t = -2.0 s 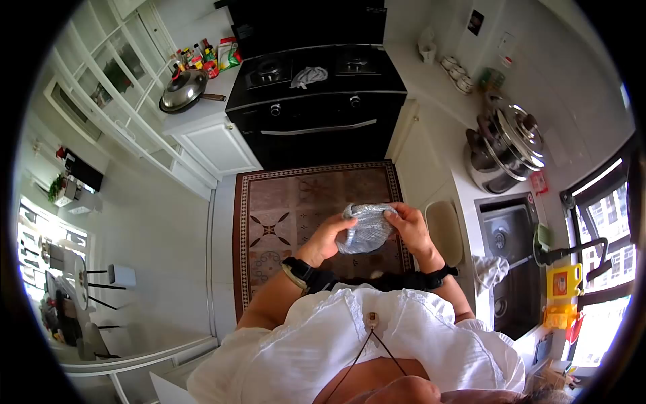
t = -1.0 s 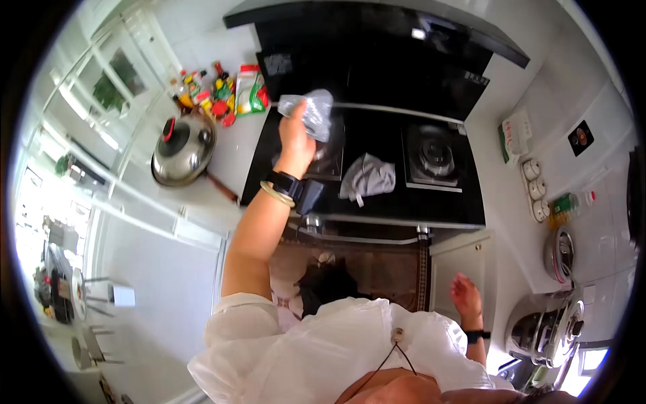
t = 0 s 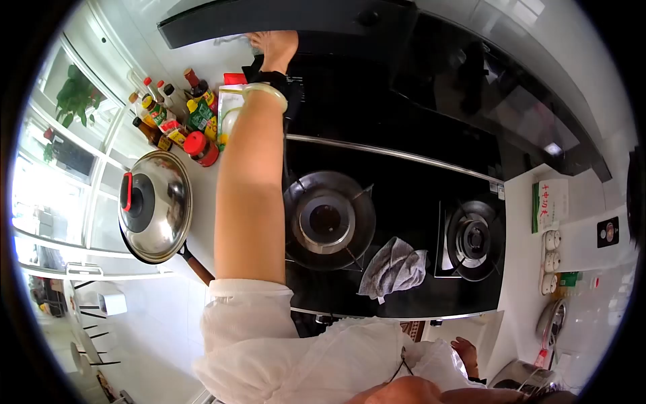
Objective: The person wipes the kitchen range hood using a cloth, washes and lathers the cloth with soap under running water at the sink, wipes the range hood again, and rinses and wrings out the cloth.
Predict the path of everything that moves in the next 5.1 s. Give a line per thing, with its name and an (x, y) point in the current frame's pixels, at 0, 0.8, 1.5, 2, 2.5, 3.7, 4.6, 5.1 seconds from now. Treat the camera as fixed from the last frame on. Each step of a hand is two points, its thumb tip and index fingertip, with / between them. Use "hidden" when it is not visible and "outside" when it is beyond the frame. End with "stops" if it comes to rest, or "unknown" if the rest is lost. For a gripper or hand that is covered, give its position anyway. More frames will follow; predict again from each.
silver-gray mesh dishcloth: (242, 40) (280, 40) (316, 42) (425, 64) (501, 100) hidden (545, 132) (446, 76)
left hand: (302, 17)/(293, 10) (365, 36)/(364, 28) (299, 25)/(295, 19) (410, 46)/(402, 40) (505, 84)/(496, 79) (463, 77)/(446, 68) (545, 134)/(538, 127) (419, 53)/(410, 44)
right hand: (460, 343)/(457, 337) (444, 348)/(440, 347) (441, 338)/(436, 336) (459, 335)/(453, 334) (468, 345)/(463, 344) (463, 341)/(459, 341) (460, 352)/(459, 357) (437, 346)/(438, 350)

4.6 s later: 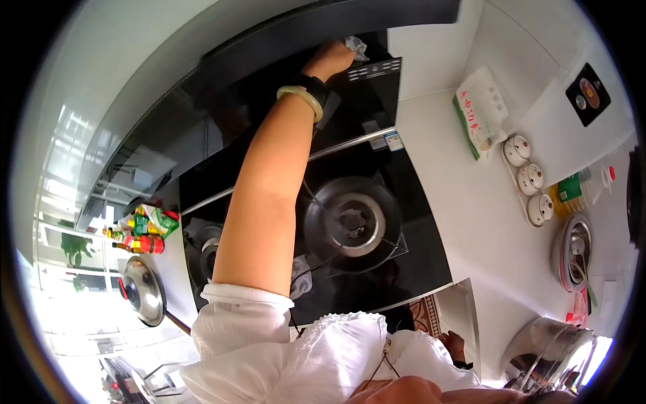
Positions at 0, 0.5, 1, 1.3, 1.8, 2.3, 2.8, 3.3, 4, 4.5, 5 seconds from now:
silver-gray mesh dishcloth: (355, 47) (199, 118) (130, 177) (145, 155) (138, 166) (132, 176) hidden hidden (355, 47) (202, 122) (134, 182)
left hand: (352, 51)/(346, 50) (170, 127)/(169, 123) (127, 175)/(129, 173) (149, 159)/(149, 154) (197, 135)/(198, 131) (132, 181)/(132, 181) (144, 169)/(143, 167) (231, 98)/(225, 99) (367, 61)/(363, 61) (202, 130)/(204, 127) (132, 181)/(134, 183)
right hand: (446, 334)/(446, 339) (413, 334)/(415, 338) (382, 335)/(380, 335) (387, 338)/(385, 338) (398, 337)/(397, 337) (382, 327)/(380, 327) (376, 337)/(374, 335) (418, 335)/(415, 334) (419, 320)/(415, 314) (287, 238)/(283, 226) (210, 246)/(207, 233)

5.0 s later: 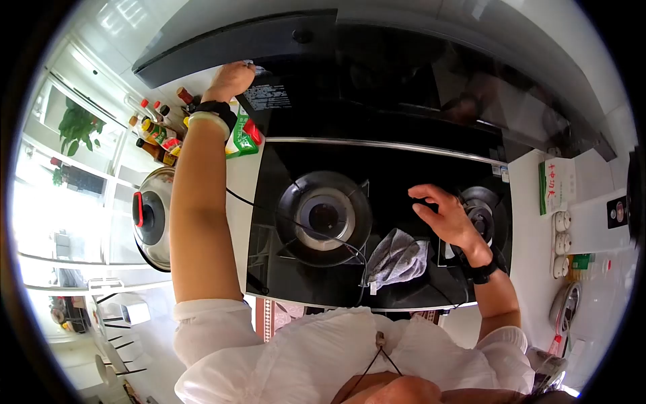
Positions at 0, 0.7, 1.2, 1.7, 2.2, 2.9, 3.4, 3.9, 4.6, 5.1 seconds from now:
silver-gray mesh dishcloth: (252, 69) (478, 90) (560, 131) (585, 203) (539, 351) hidden outside outside outside outside
left hand: (254, 65)/(247, 70) (506, 112)/(490, 107) (565, 137)/(554, 134) (588, 180)/(588, 185) (549, 332)/(551, 340) unknown
right hand: (419, 207)/(416, 191) (512, 260)/(512, 251) (521, 297)/(521, 292) (516, 314)/(516, 308) (463, 400)/(464, 395) outside outside outside unknown

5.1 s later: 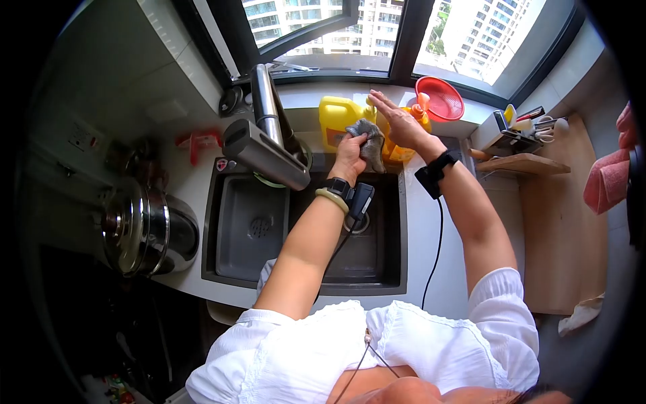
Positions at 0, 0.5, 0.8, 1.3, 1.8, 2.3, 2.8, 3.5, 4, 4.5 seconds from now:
silver-gray mesh dishcloth: (368, 141) (367, 134) (350, 163) (330, 212) (345, 211) (345, 216) (336, 222) (330, 218) (343, 202) hidden
left hand: (364, 131)/(366, 123) (362, 125)/(362, 115) (344, 158)/(344, 147) (329, 206)/(320, 193) (336, 214)/(330, 197) (343, 217)/(337, 198) (292, 171)/(282, 163) (287, 175)/(284, 172) (345, 213)/(337, 195) (336, 209)/(331, 196)
right hand: (394, 126)/(370, 97) (391, 126)/(372, 99) (383, 170)/(374, 162) (348, 204)/(330, 199) (343, 204)/(325, 200) (352, 197)/(330, 195) (336, 206)/(327, 206) (335, 201)/(326, 201) (346, 196)/(332, 190) (336, 204)/(321, 200)

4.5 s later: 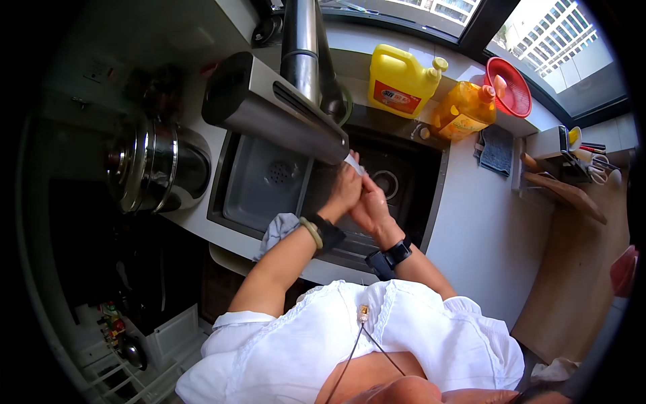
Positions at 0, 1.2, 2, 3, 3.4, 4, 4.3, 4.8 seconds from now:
silver-gray mesh dishcloth: hidden (366, 173) (365, 186) (381, 182) hidden hidden hidden (377, 177)
left hand: (368, 175)/(365, 158) (370, 172)/(363, 152) (342, 125)/(332, 115) (383, 183)/(381, 161) (368, 169)/(361, 155) (373, 170)/(364, 151) (377, 173)/(373, 154) (376, 183)/(373, 162)
right hand: (369, 170)/(352, 160) (378, 165)/(363, 154) (372, 176)/(362, 171) (384, 164)/(372, 154) (374, 166)/(358, 159) (377, 162)/(359, 155) (380, 164)/(363, 155) (385, 162)/(372, 155)

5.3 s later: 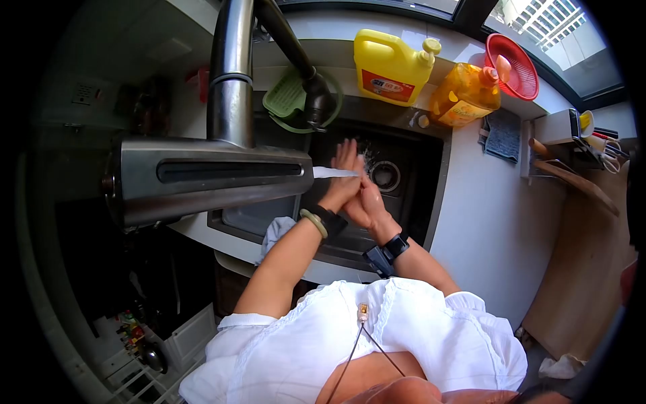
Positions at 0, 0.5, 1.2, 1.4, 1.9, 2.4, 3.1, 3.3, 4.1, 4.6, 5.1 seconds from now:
silver-gray mesh dishcloth: (365, 174) (358, 174) (356, 179) (353, 178) (353, 177) (365, 185) (354, 183) (356, 186) (352, 219) (333, 227) hidden
left hand: (360, 159)/(352, 142) (340, 150)/(337, 144) (341, 177)/(342, 173) (334, 173)/(334, 169) (343, 181)/(340, 179) (374, 191)/(365, 165) (327, 121)/(327, 117) (328, 135)/(326, 124) (370, 242)/(345, 207) (353, 247)/(354, 237) (349, 236)/(349, 233)
right hand: (362, 165)/(345, 155) (356, 169)/(351, 158) (370, 170)/(361, 166) (373, 171)/(366, 168) (359, 176)/(355, 168) (367, 171)/(354, 163) (380, 161)/(348, 168) (377, 166)/(349, 170) (351, 202)/(333, 210) (354, 256)/(350, 250) (344, 240)/(343, 233)

